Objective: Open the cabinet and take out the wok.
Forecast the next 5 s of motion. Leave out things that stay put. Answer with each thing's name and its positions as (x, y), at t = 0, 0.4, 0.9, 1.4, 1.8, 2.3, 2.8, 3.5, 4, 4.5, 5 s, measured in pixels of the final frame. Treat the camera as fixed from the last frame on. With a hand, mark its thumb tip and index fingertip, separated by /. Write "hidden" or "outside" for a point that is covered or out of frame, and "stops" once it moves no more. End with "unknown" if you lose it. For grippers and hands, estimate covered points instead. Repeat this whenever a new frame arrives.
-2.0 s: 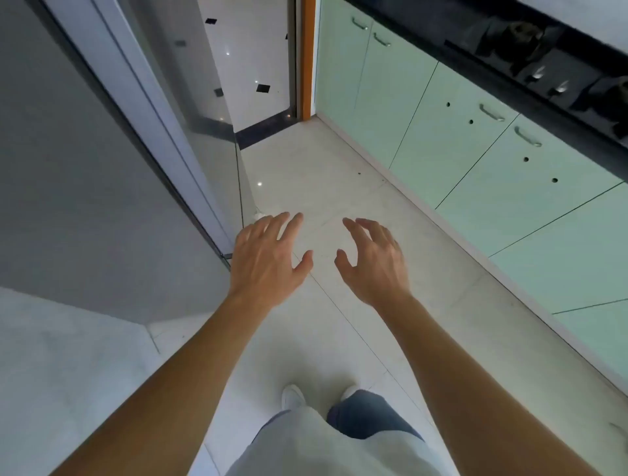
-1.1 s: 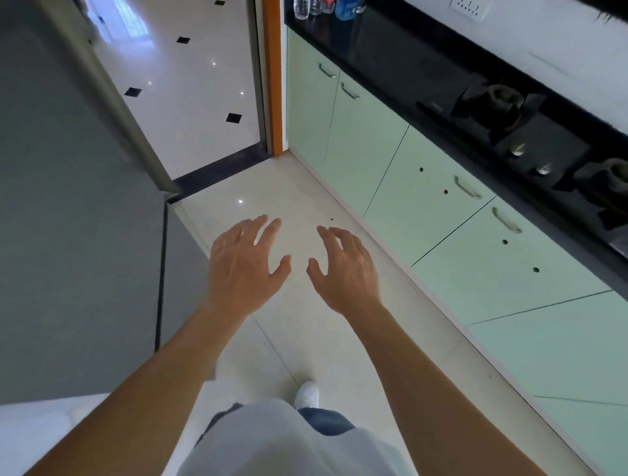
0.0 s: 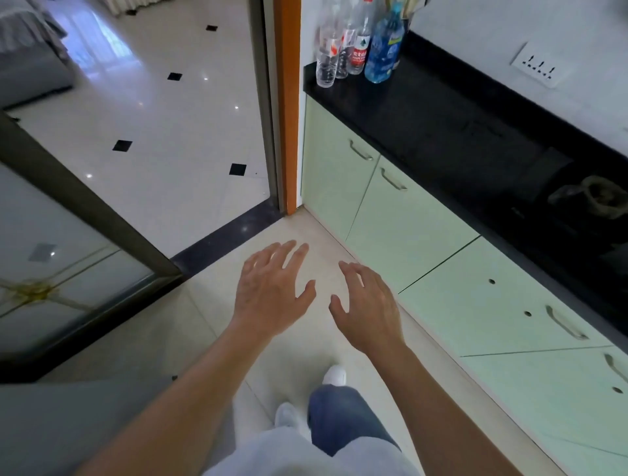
light green cabinet door: (337, 172) (337, 172) (337, 172) (337, 172) (337, 172) (341, 178) (310, 163) (293, 159) (282, 156) stops
light green cabinet door: (404, 226) (404, 226) (404, 226) (404, 226) (404, 226) (402, 230) (409, 256) (408, 274) (419, 300) (418, 320) (418, 320)
left hand: (314, 282)/(302, 247) (336, 196)/(329, 172) (383, 148)/(381, 132) (375, 156)/(380, 145) (363, 160)/(370, 151) (349, 165)/(356, 157) (301, 179)/(311, 167) (278, 176)/(301, 163) (270, 174)/(280, 159) (312, 171)/(321, 159) (354, 165)/(361, 153)
right hand: (335, 297)/(345, 267) (361, 215)/(370, 197) (397, 160)/(407, 146) (379, 170)/(393, 162) (371, 176)/(388, 171) (365, 186)/(379, 180) (352, 226)/(361, 219) (363, 242)/(385, 224) (360, 258)/(384, 254) (357, 243)/(378, 242) (350, 203)/(364, 207)

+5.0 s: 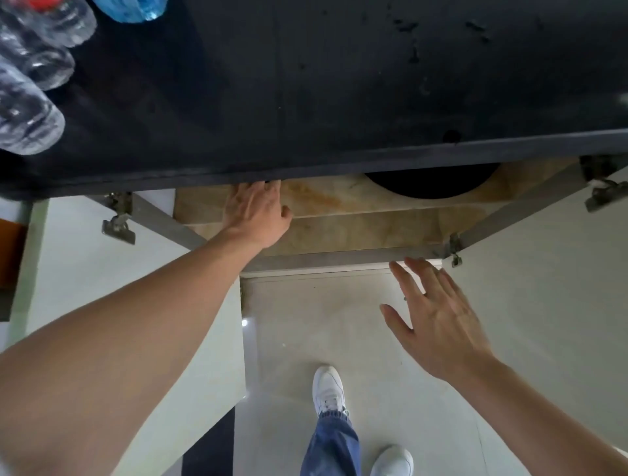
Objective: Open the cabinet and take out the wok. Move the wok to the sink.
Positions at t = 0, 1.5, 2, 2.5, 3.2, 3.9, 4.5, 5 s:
black wok with long handle: (430, 179) (400, 195) (398, 201) (433, 267) outside hidden hidden hidden
left hand: (287, 210)/(273, 178) (378, 265)/(379, 285) (377, 274)/(376, 300) (396, 443)/outside unknown
right hand: (387, 305)/(399, 271) (356, 241)/(354, 248) (347, 257)/(359, 270) (361, 398)/(376, 421) unknown

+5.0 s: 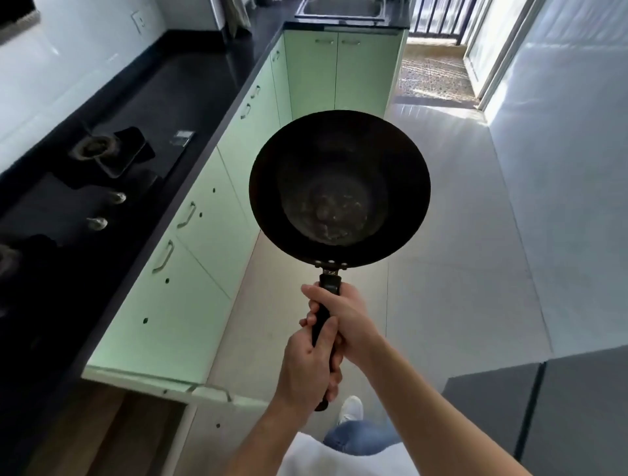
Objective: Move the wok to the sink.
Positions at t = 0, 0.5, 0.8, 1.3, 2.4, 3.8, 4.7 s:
black wok with long handle: (339, 189) (377, 121) (366, 75) (351, 32) outside outside outside
left hand: (332, 321)/(332, 355) (369, 219)/(369, 240) (355, 156)/(354, 172) (344, 90)/(344, 102) (349, 27)/(349, 32) outside/(334, 2) (334, 13)/(334, 17)
right hand: (301, 292)/(311, 298) (343, 201)/(351, 205) (335, 142)/(341, 145) (330, 85)/(335, 88) (337, 24)/(342, 25) outside/(329, 0) (327, 12)/(330, 11)

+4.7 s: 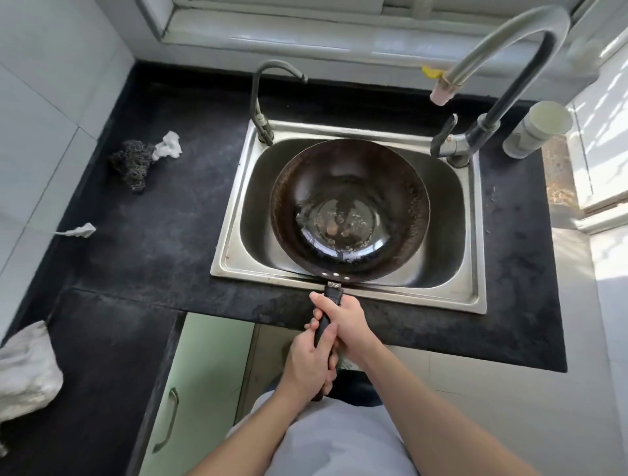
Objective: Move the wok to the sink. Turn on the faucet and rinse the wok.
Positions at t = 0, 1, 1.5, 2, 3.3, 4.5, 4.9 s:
black wok with long handle: (349, 211) (348, 198) (358, 196) (362, 198) (364, 201) (344, 203) (347, 201)
left hand: (331, 326)/(332, 357) (326, 307)/(325, 333) (329, 303)/(330, 330) (334, 305)/(335, 331) (336, 307)/(337, 332) (332, 311)/(335, 335) (329, 309)/(334, 336)
right hand: (309, 299)/(318, 312) (428, 200)/(431, 193) (445, 148)/(434, 132) (440, 152)/(443, 129) (438, 155)/(440, 124) (329, 285)/(334, 299) (311, 292)/(313, 308)

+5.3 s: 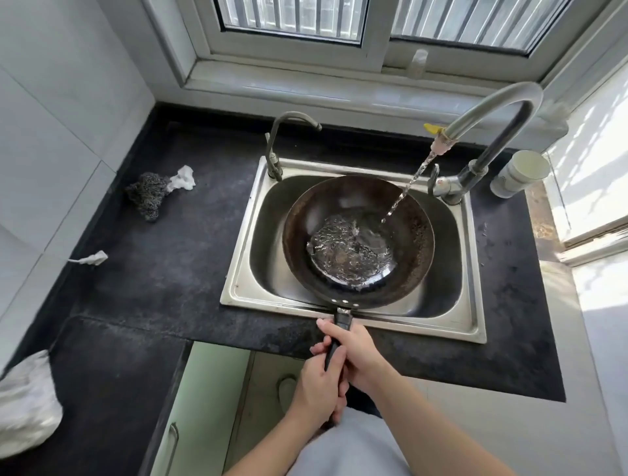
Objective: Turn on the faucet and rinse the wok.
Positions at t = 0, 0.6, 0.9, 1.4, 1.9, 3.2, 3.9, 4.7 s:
black wok with long handle: (358, 242) (340, 233) (361, 230) (341, 212) (358, 216) (356, 213) (351, 217) (347, 244)
left hand: (340, 349)/(343, 383) (327, 356)/(332, 388) (341, 346)/(344, 377) (332, 330)/(337, 362) (344, 329)/(347, 360) (339, 328)/(341, 358) (327, 327)/(327, 359) (315, 342)/(307, 379)
right hand: (317, 327)/(323, 330) (305, 330)/(316, 336) (319, 322)/(332, 332) (307, 307)/(319, 311) (320, 309)/(333, 312) (312, 306)/(327, 315) (302, 307)/(318, 318) (287, 320)/(301, 330)

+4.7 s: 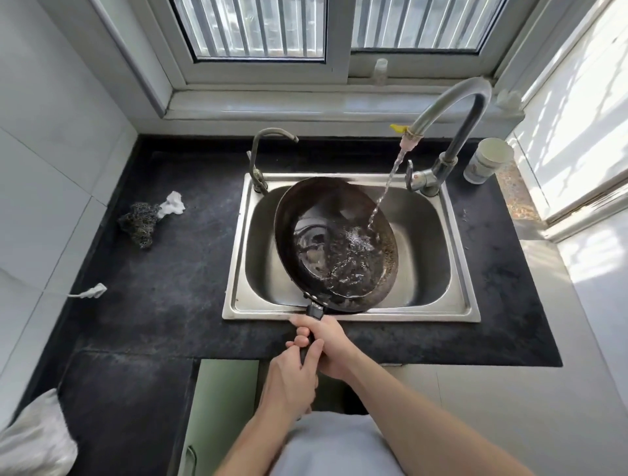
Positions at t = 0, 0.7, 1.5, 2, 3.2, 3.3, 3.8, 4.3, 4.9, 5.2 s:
black wok with long handle: (336, 244) (328, 254) (365, 239) (350, 218) (350, 217) (343, 212) (343, 227) (340, 223) (328, 240) (327, 238)
left hand: (318, 340)/(315, 377) (322, 335)/(324, 371) (365, 345)/(370, 386) (354, 347)/(356, 363) (355, 326)/(359, 354) (350, 320)/(355, 349) (354, 333)/(358, 361) (348, 331)/(349, 356) (328, 352)/(334, 383) (331, 355)/(325, 382)
right hand: (289, 324)/(303, 331) (293, 327)/(310, 332) (346, 336)/(351, 331) (327, 321)/(336, 324) (329, 311)/(337, 316) (324, 307)/(334, 312) (324, 319)/(334, 325) (320, 316)/(329, 319) (297, 327)/(313, 330) (294, 331)/(307, 338)

